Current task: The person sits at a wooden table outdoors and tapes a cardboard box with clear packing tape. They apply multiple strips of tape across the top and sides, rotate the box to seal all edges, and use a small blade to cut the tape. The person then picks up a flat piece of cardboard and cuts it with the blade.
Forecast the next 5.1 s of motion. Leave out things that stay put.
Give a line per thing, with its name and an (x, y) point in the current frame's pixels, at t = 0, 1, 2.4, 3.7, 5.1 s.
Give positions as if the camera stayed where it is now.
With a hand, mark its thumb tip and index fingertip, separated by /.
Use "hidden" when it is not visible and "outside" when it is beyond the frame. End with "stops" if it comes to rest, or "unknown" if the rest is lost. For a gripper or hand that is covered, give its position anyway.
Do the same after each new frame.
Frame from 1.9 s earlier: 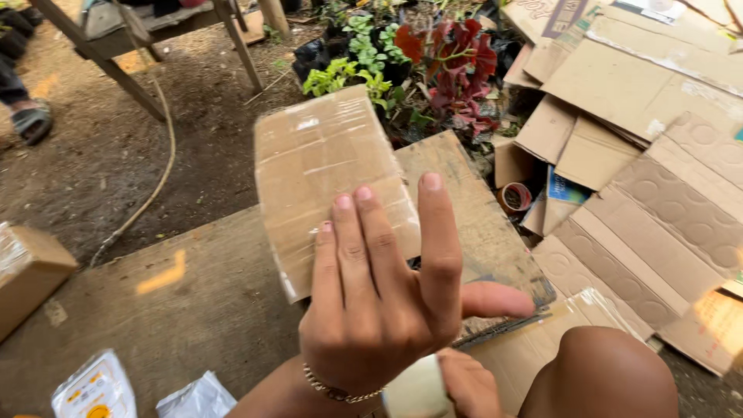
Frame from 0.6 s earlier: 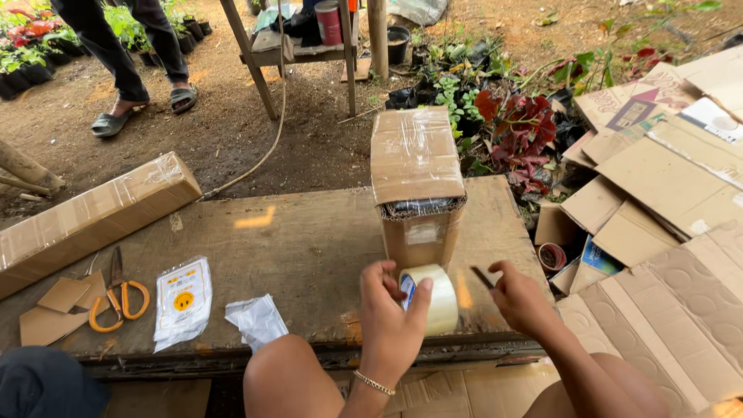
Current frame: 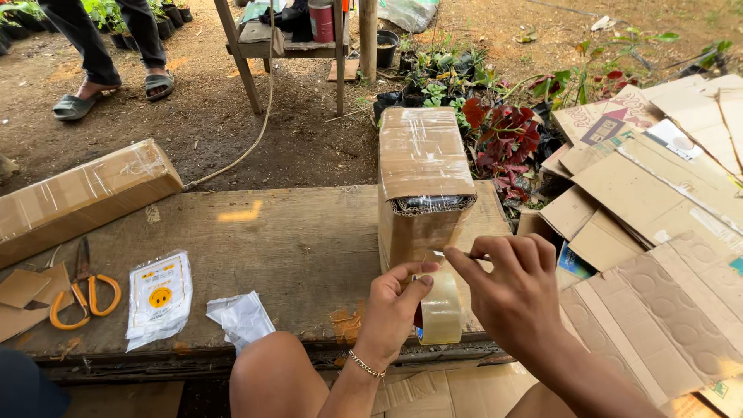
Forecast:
taped brown cardboard box: (424, 186) (424, 186) (434, 208) (390, 215) (367, 271)
roll of clear packing tape: (439, 309) (426, 307) (332, 272) (261, 288) (268, 298)
small flat metal blade: (455, 255) (487, 306) stops
left hand: (430, 281)/(440, 271) (426, 282)/(437, 276) (326, 257)/(329, 248) (243, 268)/(250, 255) (254, 290)/(255, 275)
right hand: (480, 267)/(451, 248) (424, 200)/(435, 188) (396, 102)/(416, 111) (368, 166)/(390, 113) (402, 202)/(412, 178)

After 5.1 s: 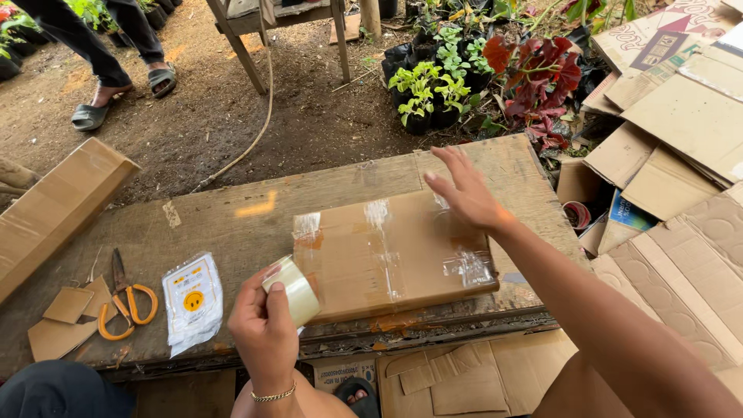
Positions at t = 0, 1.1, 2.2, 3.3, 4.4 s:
roll of clear packing tape: (293, 291) (457, 361) (470, 327) (477, 319) (473, 346)
left hand: (277, 287)/(276, 271) (462, 339)/(460, 325) (468, 227)/(450, 220) (477, 229)/(473, 207) (488, 264)/(477, 214)
right hand: (422, 173)/(431, 143) (470, 400)/(472, 382) (475, 319)/(477, 326) (477, 315)/(476, 312) (483, 340)/(474, 345)

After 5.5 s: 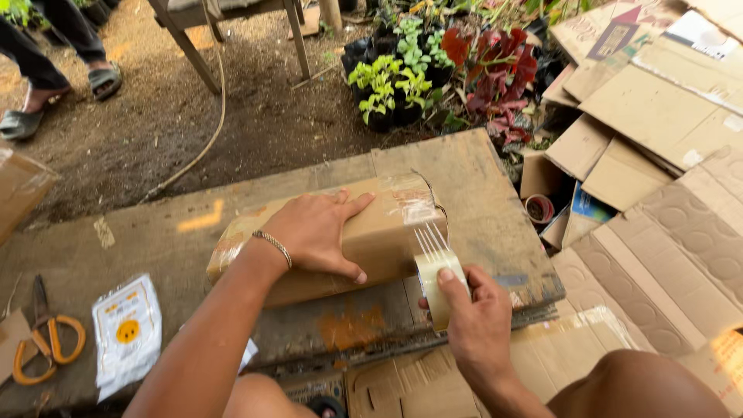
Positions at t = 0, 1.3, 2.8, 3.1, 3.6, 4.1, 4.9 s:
taped brown cardboard box: (337, 242) (320, 288) (330, 222) (333, 253) (341, 277) (340, 280) (340, 285)
roll of clear packing tape: (442, 290) (438, 242) (402, 168) (409, 194) (420, 219) (461, 319) (450, 337)
left hand: (356, 283)/(365, 194) (395, 318)/(388, 213) (368, 158)/(352, 163) (373, 184)/(359, 191) (381, 206)/(368, 216) (383, 205)/(368, 220) (416, 328)/(384, 241)
right hand: (445, 272)/(433, 279) (435, 195)/(419, 214) (404, 150)/(396, 160) (411, 170)/(403, 181) (430, 203)/(413, 212) (469, 289)/(458, 295) (457, 323)/(447, 324)

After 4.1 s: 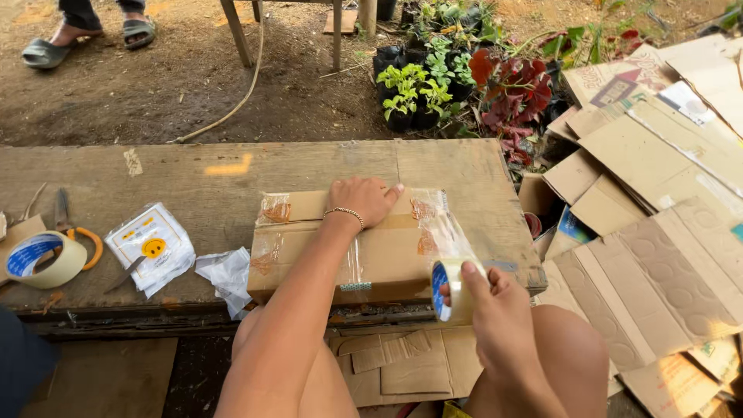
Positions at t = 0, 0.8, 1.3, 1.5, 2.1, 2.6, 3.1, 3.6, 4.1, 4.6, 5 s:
taped brown cardboard box: (351, 245) (354, 246) (351, 245) (349, 246) (349, 246) (343, 246) (348, 242) (344, 173) (343, 159) (342, 163) (346, 234)
roll of clear packing tape: (457, 290) (444, 307) (438, 326) (432, 322) (426, 322) (428, 321) (432, 317) (446, 165) (439, 198) (425, 222) (454, 261)
left hand: (404, 183)/(385, 197) (414, 296)/(400, 213) (412, 302)/(397, 214) (407, 301)/(395, 217) (483, 220)/(432, 166) (441, 165)/(422, 178) (377, 304)/(396, 222) (392, 192)/(394, 110) (399, 197)/(395, 113) (392, 204)/(395, 121) (408, 253)/(399, 182)
right hand: (470, 264)/(458, 271) (452, 294)/(442, 297) (446, 313)/(439, 314) (440, 314)/(432, 314) (434, 313)/(428, 312) (434, 310)/(428, 310) (437, 307)/(430, 305) (452, 155)/(443, 159) (445, 177)/(435, 184) (430, 211)/(423, 215) (457, 237)/(446, 247)

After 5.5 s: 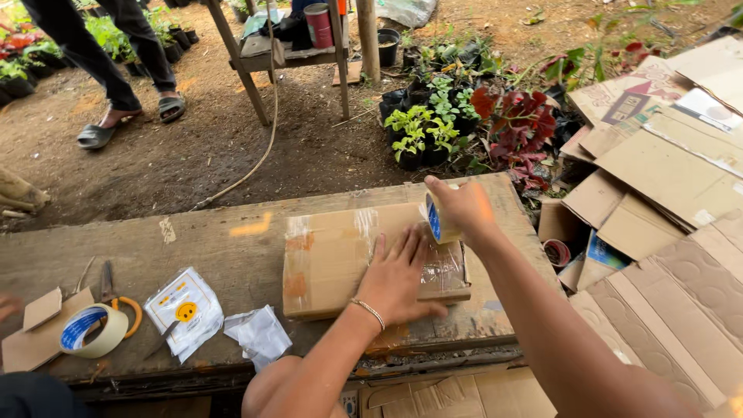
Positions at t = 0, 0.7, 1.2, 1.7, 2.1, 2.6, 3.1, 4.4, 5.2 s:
taped brown cardboard box: (374, 260) (372, 258) (374, 257) (374, 257) (374, 262) (377, 283) stops
roll of clear packing tape: (443, 215) (455, 260) (464, 302) (462, 339) (459, 353) (463, 369) (458, 374) stops
left hand: (445, 316)/(422, 230) (434, 307)/(418, 227) (441, 307)/(420, 227) (438, 308)/(419, 229) (435, 319)/(421, 236) (441, 340)/(422, 253) (515, 305)/(451, 230) (446, 269)/(428, 245) (512, 343)/(463, 259)
right hand: (426, 177)/(438, 204) (457, 226)/(453, 242) (472, 285)/(462, 295) (464, 320)/(456, 328) (463, 332)/(456, 344) (465, 349)/(458, 361) (461, 356)/(453, 364) (462, 364)/(453, 370) (468, 354)/(456, 361)

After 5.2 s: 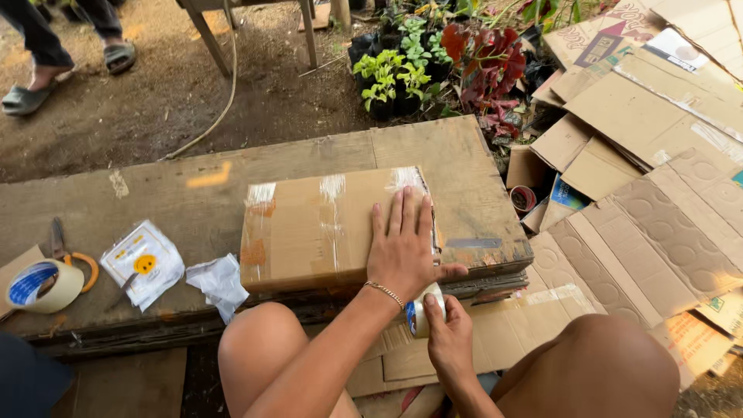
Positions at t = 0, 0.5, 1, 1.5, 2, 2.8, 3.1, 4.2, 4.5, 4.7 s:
taped brown cardboard box: (338, 230) (338, 230) (338, 230) (338, 230) (338, 230) (338, 230) (338, 230) (338, 230) (342, 224) (349, 210)
roll of clear packing tape: (425, 310) (425, 309) (434, 327) (432, 332) (437, 329) (434, 335) (436, 332) (402, 381) (379, 369) (331, 362)
small flat metal blade: (474, 243) (474, 243) (464, 242) (469, 243) (454, 267) (461, 258) (477, 220) stops
left hand: (470, 276)/(425, 198) (429, 305)/(402, 292) (438, 311)/(435, 293) (435, 314)/(438, 302) (442, 308)/(442, 299) (437, 312)/(440, 306) (438, 311)/(440, 304) (409, 384)/(408, 373) (388, 377)/(388, 357) (337, 371)/(336, 345)
right hand: (429, 289)/(419, 298) (436, 306)/(427, 314) (476, 258)/(475, 248) (483, 257)/(491, 245) (495, 270)/(483, 262) (485, 260)/(478, 255) (469, 231)/(468, 191) (389, 319)/(361, 271) (399, 272)/(351, 253) (436, 221)/(377, 216)

